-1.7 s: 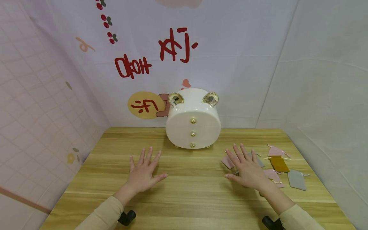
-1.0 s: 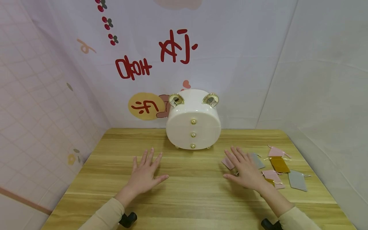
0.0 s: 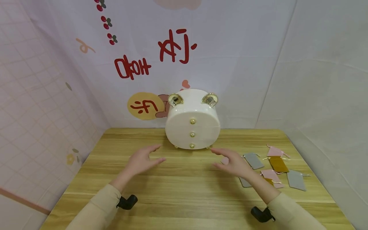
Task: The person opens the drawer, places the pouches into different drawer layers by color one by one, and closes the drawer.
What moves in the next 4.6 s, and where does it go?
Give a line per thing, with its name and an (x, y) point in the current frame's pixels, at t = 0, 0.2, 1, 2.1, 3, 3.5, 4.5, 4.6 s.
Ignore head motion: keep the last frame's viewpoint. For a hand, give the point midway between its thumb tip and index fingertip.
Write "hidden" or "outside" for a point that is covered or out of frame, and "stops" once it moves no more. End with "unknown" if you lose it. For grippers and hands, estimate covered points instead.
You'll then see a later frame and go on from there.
white drawer with gold knob: (193, 120) (193, 120) (193, 120) (193, 120) (192, 121) (192, 123) (193, 134) (193, 135)
left hand: (164, 152) (162, 147) (164, 122) (172, 109) stops
right hand: (213, 158) (210, 153) (201, 135) (195, 123) (193, 121) (194, 124) (195, 138) (195, 139)

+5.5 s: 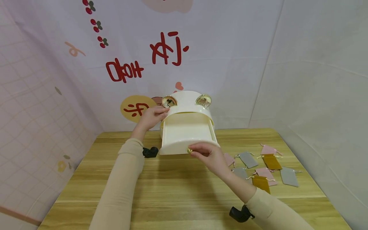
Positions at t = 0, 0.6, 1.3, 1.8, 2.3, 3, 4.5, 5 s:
right hand: (191, 152) (195, 154) (221, 156) (243, 160) (258, 168) (260, 175) (259, 177) (261, 168)

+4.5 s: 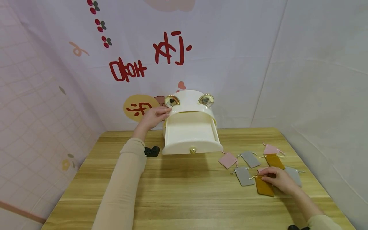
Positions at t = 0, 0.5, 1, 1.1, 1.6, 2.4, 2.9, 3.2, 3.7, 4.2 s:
mustard yellow drawstring pouch: (265, 186) (264, 178) (256, 165) (254, 163) (240, 147) (216, 125) (202, 125) (196, 126) (190, 127) (187, 134)
right hand: (262, 177) (264, 168) (257, 156) (254, 153) (241, 137) (216, 115) (201, 115) (194, 116) (188, 118) (190, 115)

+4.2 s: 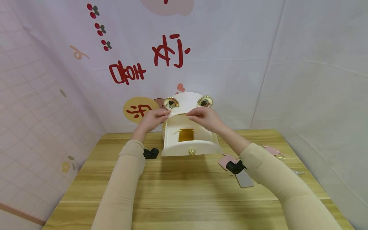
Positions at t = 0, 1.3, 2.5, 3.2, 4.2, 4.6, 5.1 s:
right hand: (188, 117) (232, 127) (262, 144) (270, 150) (272, 157) stops

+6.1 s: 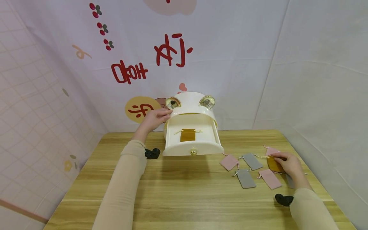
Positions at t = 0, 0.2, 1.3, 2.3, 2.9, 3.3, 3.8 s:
mustard yellow drawstring pouch: (275, 165) (274, 163) (257, 146) (234, 131) (221, 127) (211, 127) (205, 129)
right hand: (275, 157) (275, 155) (260, 137) (235, 122) (221, 116) (210, 117) (204, 120)

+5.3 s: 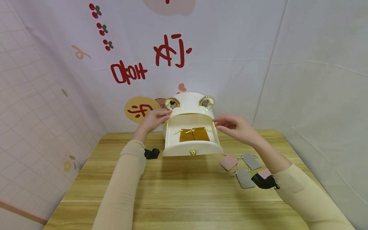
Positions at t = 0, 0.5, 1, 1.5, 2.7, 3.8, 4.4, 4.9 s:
white drawer with gold knob: (193, 148) (193, 148) (193, 148) (193, 148) (191, 148) (189, 132) (189, 125) (189, 124)
right hand: (216, 125) (218, 134) (215, 144) (203, 155) (193, 154) (191, 135) (190, 128) (190, 125)

